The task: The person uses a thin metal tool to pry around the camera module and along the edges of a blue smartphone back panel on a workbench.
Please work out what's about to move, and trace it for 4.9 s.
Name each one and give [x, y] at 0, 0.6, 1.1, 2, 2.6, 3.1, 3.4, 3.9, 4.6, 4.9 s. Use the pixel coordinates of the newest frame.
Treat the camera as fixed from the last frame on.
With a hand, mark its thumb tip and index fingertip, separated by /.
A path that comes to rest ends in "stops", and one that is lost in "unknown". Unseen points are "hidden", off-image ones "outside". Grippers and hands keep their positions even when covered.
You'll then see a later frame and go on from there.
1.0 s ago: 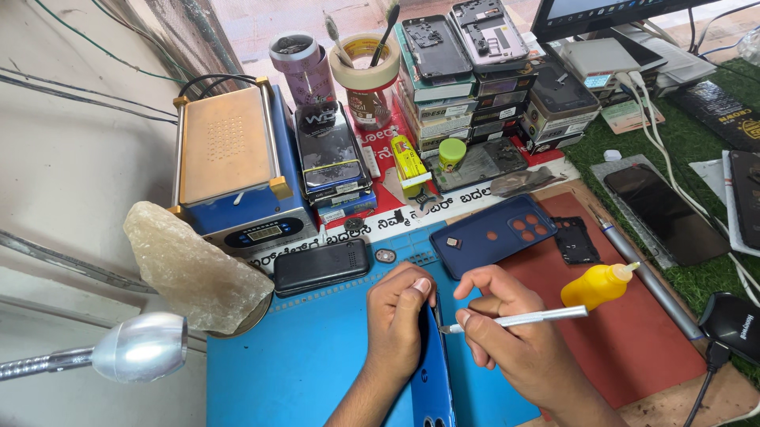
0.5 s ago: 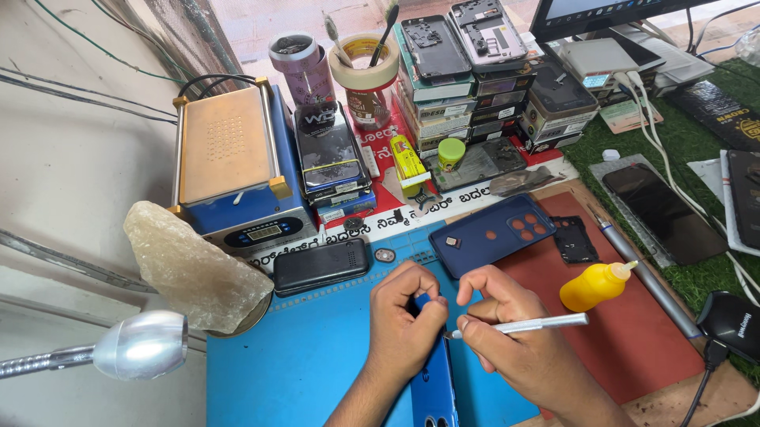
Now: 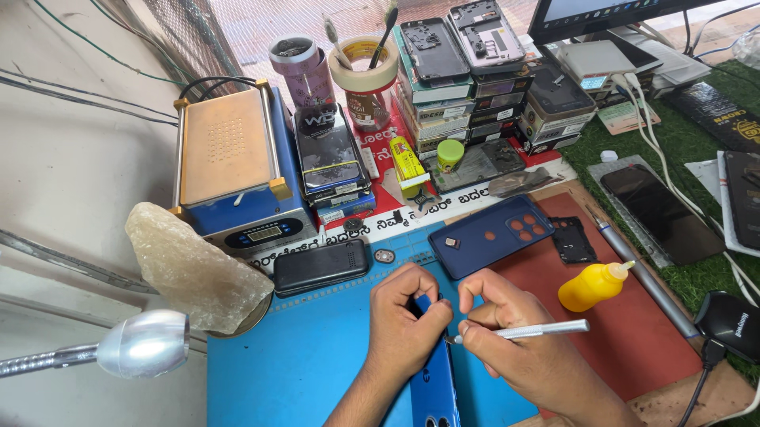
thin silver metal pry tool: [521, 332] [523, 333] [517, 334] [522, 341] [527, 355] [508, 346] [506, 342] [510, 345] stops
left hand: [444, 304]/[425, 306] [444, 304]/[421, 308] [445, 305]/[422, 308] [445, 304]/[424, 308] [450, 307]/[429, 308] [448, 313]/[439, 307] [446, 314]/[445, 305] [441, 314]/[449, 302] [450, 305]/[458, 308] [455, 306]/[448, 308]
right hand: [462, 333]/[467, 317] [464, 330]/[470, 312] [460, 330]/[468, 310] [464, 345]/[472, 325] [480, 330]/[476, 323] [459, 344]/[467, 317] [459, 345]/[468, 310] [461, 344]/[471, 310] [458, 357]/[469, 317] [458, 353]/[469, 316]

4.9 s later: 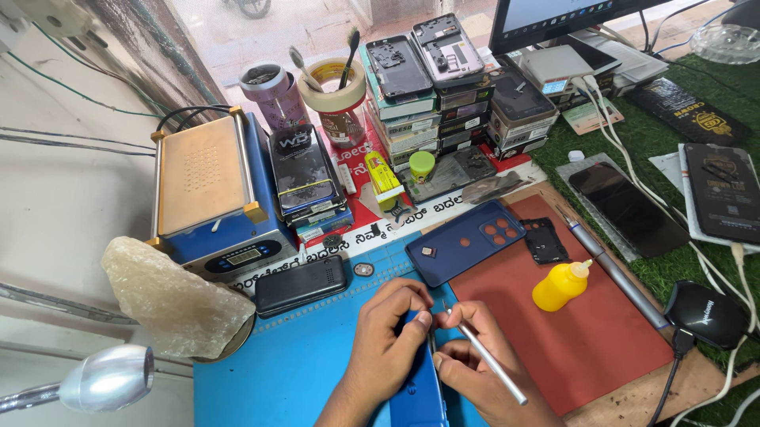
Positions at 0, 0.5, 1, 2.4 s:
left hand: [426, 316]/[420, 318] [432, 330]/[412, 329] [421, 333]/[407, 331] [436, 306]/[416, 329]

